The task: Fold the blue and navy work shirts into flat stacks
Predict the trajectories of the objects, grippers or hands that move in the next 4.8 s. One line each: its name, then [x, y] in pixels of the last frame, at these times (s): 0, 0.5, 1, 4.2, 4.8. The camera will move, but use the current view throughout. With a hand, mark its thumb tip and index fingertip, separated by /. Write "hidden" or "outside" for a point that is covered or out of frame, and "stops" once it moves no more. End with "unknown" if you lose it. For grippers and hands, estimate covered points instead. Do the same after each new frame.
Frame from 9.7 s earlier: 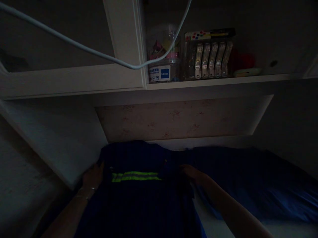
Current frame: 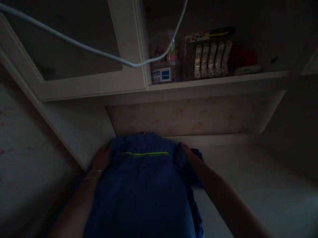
lighter blue work shirt: [142, 192] [140, 201] [131, 204] outside outside
left hand: [110, 154]/[111, 149] [120, 152]/[116, 146] outside/[181, 236] outside [139, 183]/[140, 181]

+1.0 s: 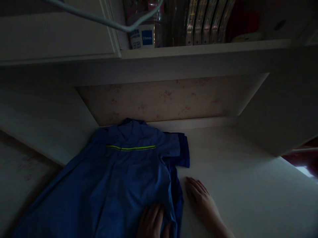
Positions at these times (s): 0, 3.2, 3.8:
lighter blue work shirt: [117, 188] [199, 223] [183, 203]
left hand: [165, 221]/[164, 207] outside [124, 169]/[126, 167]
right hand: [189, 190]/[183, 183] [250, 148]/[251, 146] [209, 169]/[205, 162]

